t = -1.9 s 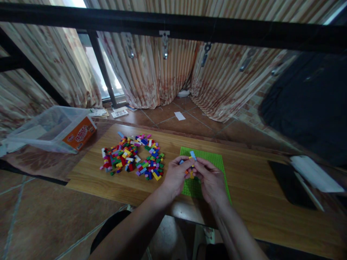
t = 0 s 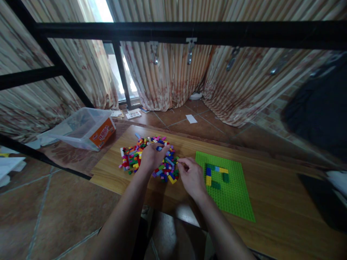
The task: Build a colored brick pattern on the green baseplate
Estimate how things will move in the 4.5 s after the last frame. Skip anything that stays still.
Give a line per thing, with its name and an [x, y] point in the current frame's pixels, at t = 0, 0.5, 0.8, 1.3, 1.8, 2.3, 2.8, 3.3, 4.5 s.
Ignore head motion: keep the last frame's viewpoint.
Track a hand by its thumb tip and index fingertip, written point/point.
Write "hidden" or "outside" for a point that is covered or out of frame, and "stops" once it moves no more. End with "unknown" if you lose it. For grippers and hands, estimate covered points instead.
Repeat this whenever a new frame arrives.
small white brick: hidden [177, 158] [183, 157] [187, 157] [187, 159] [187, 162] [178, 164] hidden hidden
dark blue brick: hidden [180, 160] [185, 160] [184, 163] [184, 165] [188, 165] [191, 166] [195, 166] [231, 184]
right hand: [179, 164]/[175, 162] [177, 166]/[177, 154] [184, 163]/[184, 155] [190, 162]/[185, 155] [187, 161]/[184, 158] [185, 163]/[182, 159] [178, 167]/[173, 158] [194, 175]/[193, 161] [232, 190]/[229, 180]

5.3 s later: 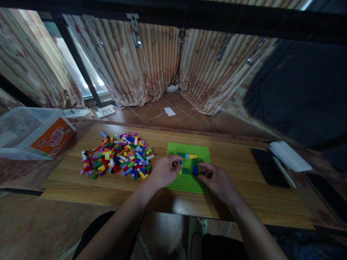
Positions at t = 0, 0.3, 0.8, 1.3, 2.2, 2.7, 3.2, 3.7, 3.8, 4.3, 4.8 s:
left hand: [181, 166]/[184, 163] [190, 175]/[191, 169] [195, 176]/[195, 172] [195, 175]/[194, 171] [195, 174]/[197, 170] [194, 173]/[196, 170] [195, 174]/[197, 170] [194, 173]/[196, 170] [193, 174]/[196, 171] [194, 174]/[196, 169] [171, 156]/[175, 150]
right hand: [200, 176]/[197, 166] [199, 176]/[197, 169] [200, 175]/[197, 172] [199, 173]/[197, 171] [199, 173]/[196, 171] [198, 173]/[196, 171] [201, 166]/[197, 169] [199, 165]/[196, 168] [199, 165]/[196, 168] [199, 165]/[196, 168] [198, 170]/[200, 175]

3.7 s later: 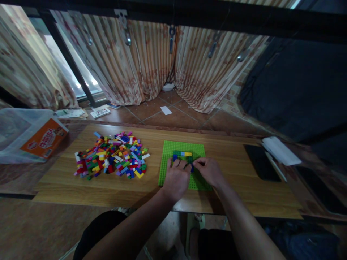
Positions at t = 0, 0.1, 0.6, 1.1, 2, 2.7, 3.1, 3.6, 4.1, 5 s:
small purple brick: hidden hidden hidden hidden hidden hidden hidden [122, 171] [186, 162] [187, 168]
left hand: [189, 171]/[191, 168] [189, 171]/[191, 168] [189, 172]/[192, 167] [166, 154]/[170, 148] [141, 141]/[143, 138] [95, 134]/[98, 130] [94, 135]/[97, 131] [104, 136]/[106, 133] [158, 159]/[164, 157] [174, 171]/[180, 165]
right hand: [194, 162]/[191, 165] [194, 163]/[191, 165] [194, 162]/[192, 165] [193, 167]/[195, 172] [190, 169]/[195, 174] [140, 173]/[138, 172] [118, 178]/[111, 175] [121, 174]/[116, 170] [182, 166]/[184, 161] [186, 172]/[186, 169]

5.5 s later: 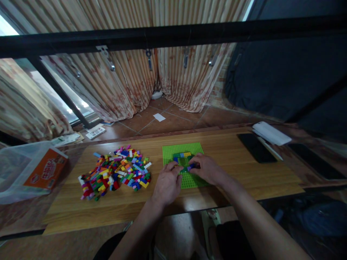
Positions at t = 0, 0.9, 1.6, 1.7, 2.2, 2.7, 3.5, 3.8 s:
left hand: [180, 176]/[184, 169] [185, 180]/[189, 169] [189, 179]/[191, 172] [189, 179]/[191, 172] [189, 180]/[190, 172] [189, 180]/[190, 173] [189, 181]/[190, 172] [184, 186]/[189, 171]
right hand: [191, 170]/[189, 166] [192, 166]/[191, 167] [192, 167]/[192, 167] [192, 167]/[192, 168] [193, 169]/[192, 168] [193, 169]/[192, 167] [191, 167]/[191, 167] [194, 162]/[194, 164]

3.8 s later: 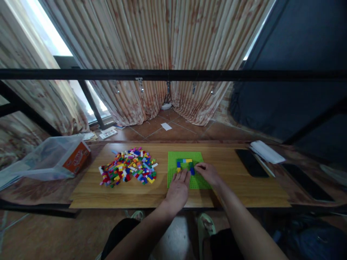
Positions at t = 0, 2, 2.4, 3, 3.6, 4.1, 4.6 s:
left hand: [183, 186]/[189, 174] [157, 192]/[164, 187] [157, 193]/[164, 190] [119, 193]/[123, 186] [107, 167]/[104, 162] [113, 170]/[113, 164] [112, 171]/[112, 165]

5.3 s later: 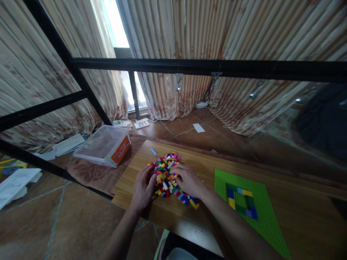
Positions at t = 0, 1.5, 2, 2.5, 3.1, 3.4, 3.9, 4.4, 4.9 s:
light blue brick: hidden [184, 182] [193, 207] [194, 209] [191, 203] [193, 202] [194, 197] [187, 186] [182, 177]
small pink brick: hidden [182, 185] [184, 199] [186, 200] [183, 192] [184, 190] [185, 189] hidden hidden
right hand: [177, 177]/[168, 175] [187, 181]/[182, 181] [202, 199]/[198, 216] [198, 203]/[195, 209] [196, 193]/[191, 197] [196, 190]/[189, 194] [200, 187]/[191, 194] [189, 171]/[182, 180] [185, 169]/[181, 172]

